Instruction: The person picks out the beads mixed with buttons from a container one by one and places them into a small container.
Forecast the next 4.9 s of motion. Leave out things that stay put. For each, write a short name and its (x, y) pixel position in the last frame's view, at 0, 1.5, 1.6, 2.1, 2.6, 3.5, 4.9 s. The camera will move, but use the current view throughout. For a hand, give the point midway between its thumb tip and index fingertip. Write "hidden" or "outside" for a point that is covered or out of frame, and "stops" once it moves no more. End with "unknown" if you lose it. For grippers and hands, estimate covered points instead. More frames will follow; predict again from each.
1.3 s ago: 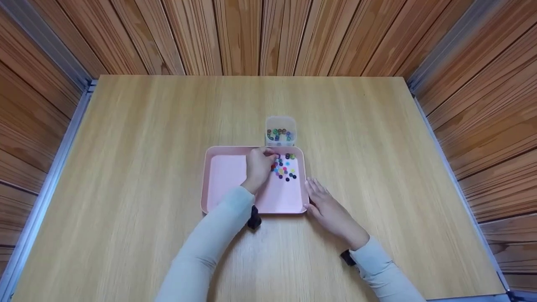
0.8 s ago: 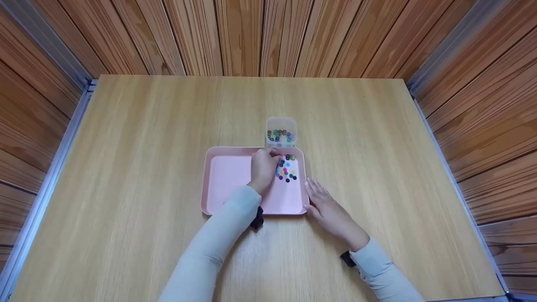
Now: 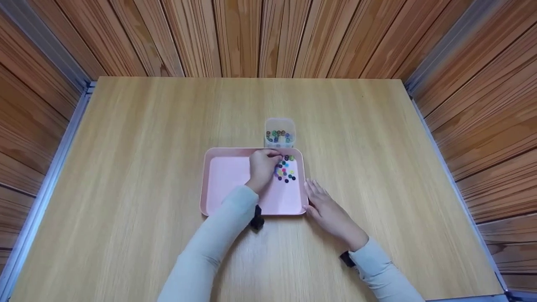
dark brown bead: (287, 157) (287, 157) (287, 157) (287, 157) (287, 157) (294, 160) (273, 128)
left hand: (285, 156) (284, 132) (284, 134) (287, 148) (290, 157) (300, 158) (282, 129)

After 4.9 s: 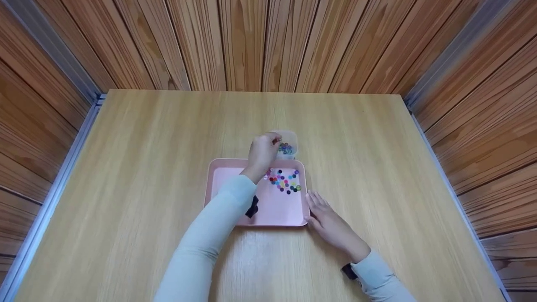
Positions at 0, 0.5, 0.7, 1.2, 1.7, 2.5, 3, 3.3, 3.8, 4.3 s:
olive yellow bead: (299, 187) (299, 187) (299, 187) (299, 187) (295, 185) (289, 182) (275, 155) hidden hidden hidden
left hand: (285, 141) (290, 146) (293, 154) (299, 177) (303, 185) (299, 180) (280, 150) (285, 144) (279, 141) (240, 144)

